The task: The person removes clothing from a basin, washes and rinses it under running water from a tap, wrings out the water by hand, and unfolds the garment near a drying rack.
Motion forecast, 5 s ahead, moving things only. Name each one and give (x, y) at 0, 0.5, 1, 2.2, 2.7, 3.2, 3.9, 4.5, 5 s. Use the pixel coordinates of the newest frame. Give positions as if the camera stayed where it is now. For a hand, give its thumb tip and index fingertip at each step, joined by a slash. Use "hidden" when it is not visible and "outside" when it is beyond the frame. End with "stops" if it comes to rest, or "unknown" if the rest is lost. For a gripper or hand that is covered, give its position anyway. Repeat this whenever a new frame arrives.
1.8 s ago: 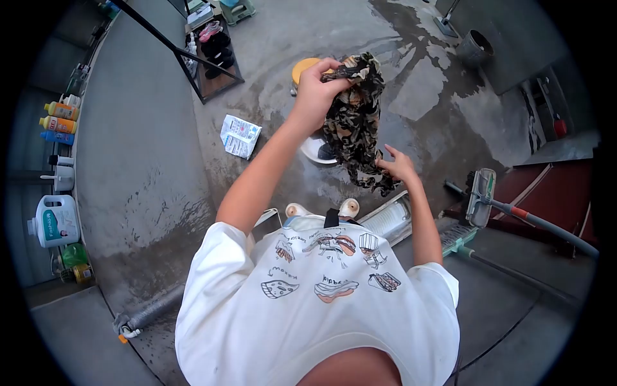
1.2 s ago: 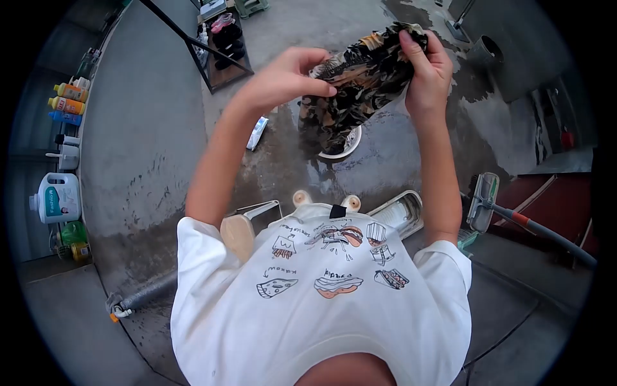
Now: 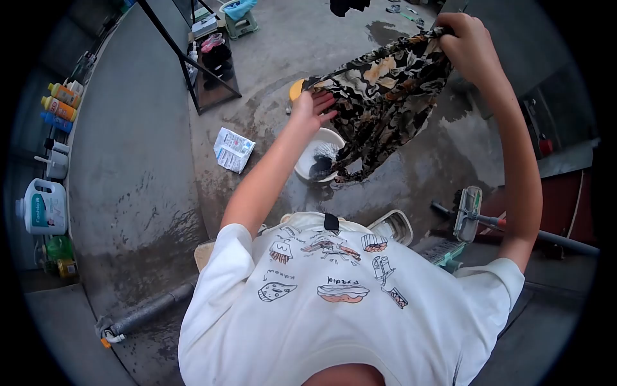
black floral garment: (383, 98) (393, 109) (372, 95) (334, 132) (338, 35) (284, 66) (260, 54) (257, 40) (359, 83)
left hand: (310, 84)/(324, 91) (319, 59)/(319, 59) outside (354, 141)/(353, 128) unknown
right hand: (451, 37)/(442, 22) (510, 70)/(509, 58) (501, 75)/(488, 60) (372, 166)/(360, 135) (306, 169)/(280, 124) (323, 65)/(315, 71) outside (237, 0)/(235, 3) (372, 116)/(365, 74)

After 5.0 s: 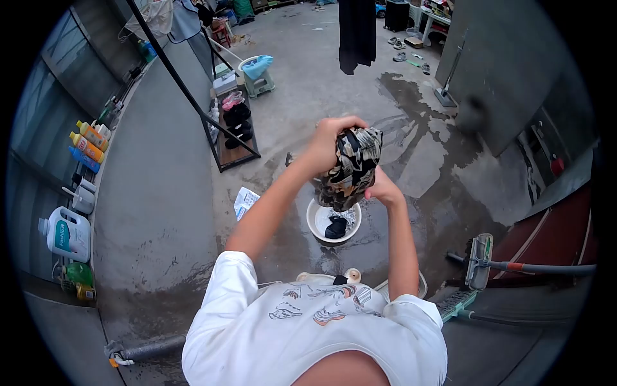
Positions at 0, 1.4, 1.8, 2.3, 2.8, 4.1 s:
black floral garment: (350, 166) (444, 177) (440, 172) (428, 186) (444, 202) (492, 187)
left hand: (355, 146)/(362, 131) (426, 151)/(433, 135) (425, 152)/(443, 144) (418, 171)/(429, 170) (433, 201)/(438, 199) (487, 158)/(502, 171)
right hand: (362, 196)/(360, 151) (437, 166)/(433, 164) (438, 167)/(430, 170) (426, 199)/(431, 195) (440, 216)/(450, 192) (486, 181)/(469, 181)

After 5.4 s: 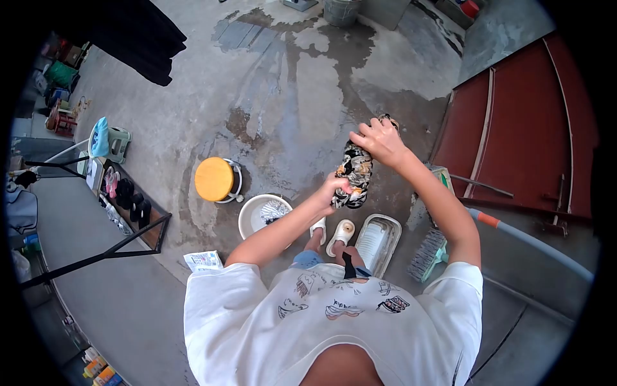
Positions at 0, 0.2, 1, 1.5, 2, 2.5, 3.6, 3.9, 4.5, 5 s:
black floral garment: (357, 168) (352, 156) (369, 192) (388, 216) (381, 203) (395, 193) (363, 262) (367, 265) (345, 195) (363, 123)
left hand: (348, 189)/(360, 177) (339, 172)/(359, 161) (364, 199)/(380, 188) (370, 227)/(389, 217) (359, 187)/(363, 185) (360, 202)/(350, 181) (353, 255)/(346, 260) (362, 247)/(405, 243) (330, 171)/(366, 166) (361, 126)/(358, 114)
right hand: (365, 140)/(356, 135) (373, 127)/(361, 115) (384, 176)/(383, 164) (416, 199)/(391, 182) (402, 193)/(394, 189) (398, 199)/(385, 194) (392, 249)/(345, 251) (368, 285)/(349, 257) (348, 205)/(347, 186) (382, 96)/(376, 90)

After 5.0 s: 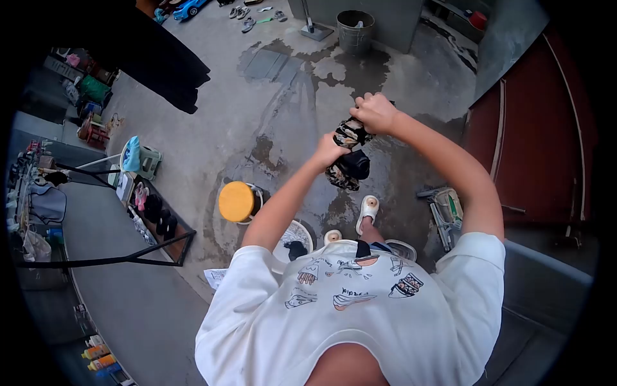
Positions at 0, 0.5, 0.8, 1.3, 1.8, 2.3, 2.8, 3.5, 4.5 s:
black floral garment: (350, 147) (341, 95) (344, 102) (279, 87) (261, 40) (268, 16) (327, 4) (324, 42) (311, 105)
left hand: (348, 150)/(348, 139) (339, 94)/(341, 90) (343, 96)/(348, 93) (282, 88)/(286, 84) (259, 35)/(249, 27) outside (317, 1)/outside (303, 32)/(307, 25) (297, 115)/(296, 112)
right hand: (365, 120)/(359, 115) (347, 86)/(352, 73) (339, 86)/(341, 74) (284, 82)/(293, 74) (277, 44)/(237, 65) (279, 35)/(270, 44) (316, 15)/(295, 17) (324, 51)/(311, 52) (309, 110)/(303, 98)

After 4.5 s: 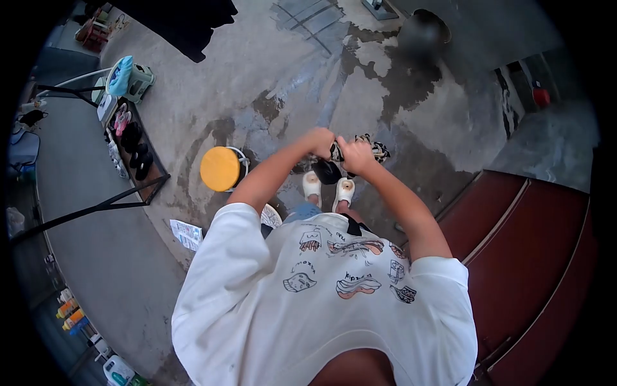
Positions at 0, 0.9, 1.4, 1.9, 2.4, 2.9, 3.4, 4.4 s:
black floral garment: (347, 154) (335, 132) (335, 153) (355, 139) (384, 195) (352, 199) (360, 183) (326, 185)
left hand: (325, 159)/(326, 149) (294, 129)/(333, 98) (331, 132)/(325, 115) (352, 116)/(343, 103) (392, 181)/(381, 168) (346, 180)/(339, 182) (366, 140)/(358, 134) (279, 166)/(265, 122)
right hand: (342, 161)/(342, 140) (341, 141)/(309, 131) (349, 170)/(333, 162) (355, 157)/(365, 139) (369, 193)/(373, 175) (357, 209)/(359, 199) (365, 178)/(359, 168) (337, 151)/(300, 144)

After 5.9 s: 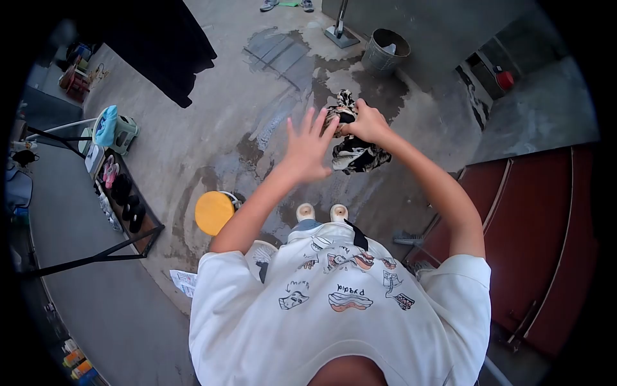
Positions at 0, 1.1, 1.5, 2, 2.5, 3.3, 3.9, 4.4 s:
black floral garment: (353, 140) (364, 188) (369, 193) (457, 204) (388, 153) (372, 175) (310, 163) (328, 177)
left hand: (327, 163)/(334, 120) (338, 170)/(362, 145) (341, 172)/(365, 152) (454, 147)/(470, 149) (378, 145)/(390, 133) (368, 169)/(390, 132) (300, 152)/(309, 141) (308, 164)/(323, 163)
right hand: (346, 130)/(357, 107) (361, 151)/(340, 165) (376, 150)/(352, 164) (467, 164)/(452, 173) (388, 163)/(391, 140) (392, 160)/(391, 138) (305, 131)/(311, 118) (322, 161)/(325, 142)

